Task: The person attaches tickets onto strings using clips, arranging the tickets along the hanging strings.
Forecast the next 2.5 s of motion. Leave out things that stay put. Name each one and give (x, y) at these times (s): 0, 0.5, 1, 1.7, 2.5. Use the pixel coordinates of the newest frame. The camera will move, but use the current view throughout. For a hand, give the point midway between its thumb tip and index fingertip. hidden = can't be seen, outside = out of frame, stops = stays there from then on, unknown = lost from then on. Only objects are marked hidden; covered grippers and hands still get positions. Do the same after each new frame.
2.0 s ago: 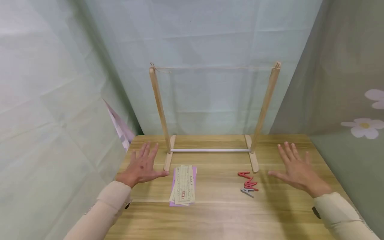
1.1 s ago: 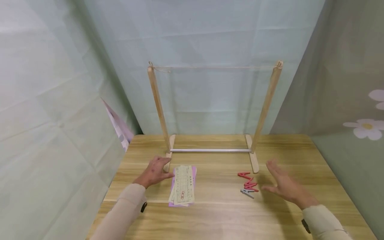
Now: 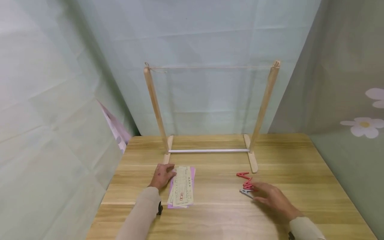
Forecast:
pale yellow ticket: (184, 185) (184, 185) (183, 185) (183, 183) (179, 165)
grey clip: (246, 193) (246, 193) (245, 193) (246, 192) (246, 168)
left hand: (168, 169) (169, 170) (169, 170) (169, 167) (167, 150)
right hand: (247, 193) (245, 196) (244, 196) (244, 194) (244, 168)

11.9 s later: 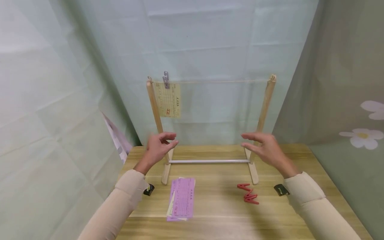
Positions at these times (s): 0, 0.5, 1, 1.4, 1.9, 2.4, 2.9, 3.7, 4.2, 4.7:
left hand: (170, 139) (171, 154) (172, 165) (172, 170) (170, 175) stops
right hand: (236, 141) (243, 156) (248, 164) (248, 169) (247, 173) (245, 175) (245, 177) (241, 184) (240, 186) (239, 187)

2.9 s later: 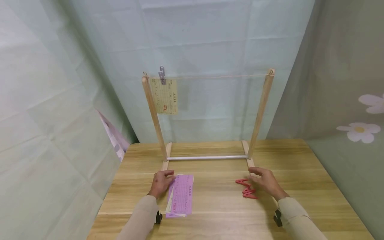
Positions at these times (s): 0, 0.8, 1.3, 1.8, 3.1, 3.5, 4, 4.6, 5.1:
purple ticket: (182, 194) (182, 194) (182, 194) (183, 195) (187, 189) (189, 183) (189, 163) (190, 150) (191, 141)
red clip: (242, 182) (242, 182) (241, 181) (240, 181) (244, 167) (245, 161) (247, 153) (246, 144) (246, 135)
left hand: (168, 176) (170, 177) (170, 176) (170, 175) (175, 168) (176, 164) (175, 152) (175, 138) (176, 128)
right hand: (243, 174) (239, 180) (238, 182) (237, 183) (242, 166) (242, 160) (243, 149) (241, 142) (241, 134)

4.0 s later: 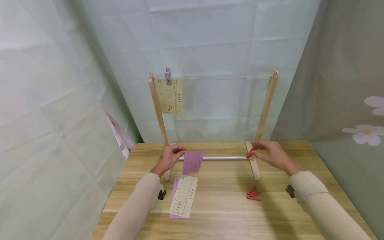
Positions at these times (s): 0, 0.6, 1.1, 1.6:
purple ticket: (193, 163) (194, 149) (195, 140) (198, 134)
red clip: (251, 153) (250, 144) (250, 135) (249, 127)
left hand: (179, 151) (180, 137) (181, 128) (182, 119)
right hand: (246, 149) (245, 143) (245, 134) (242, 125)

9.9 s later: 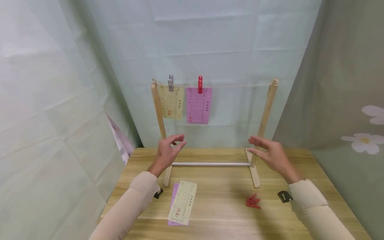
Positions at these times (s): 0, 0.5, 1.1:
left hand: (179, 140) (178, 156) (178, 171)
right hand: (244, 145) (249, 163) (251, 178)

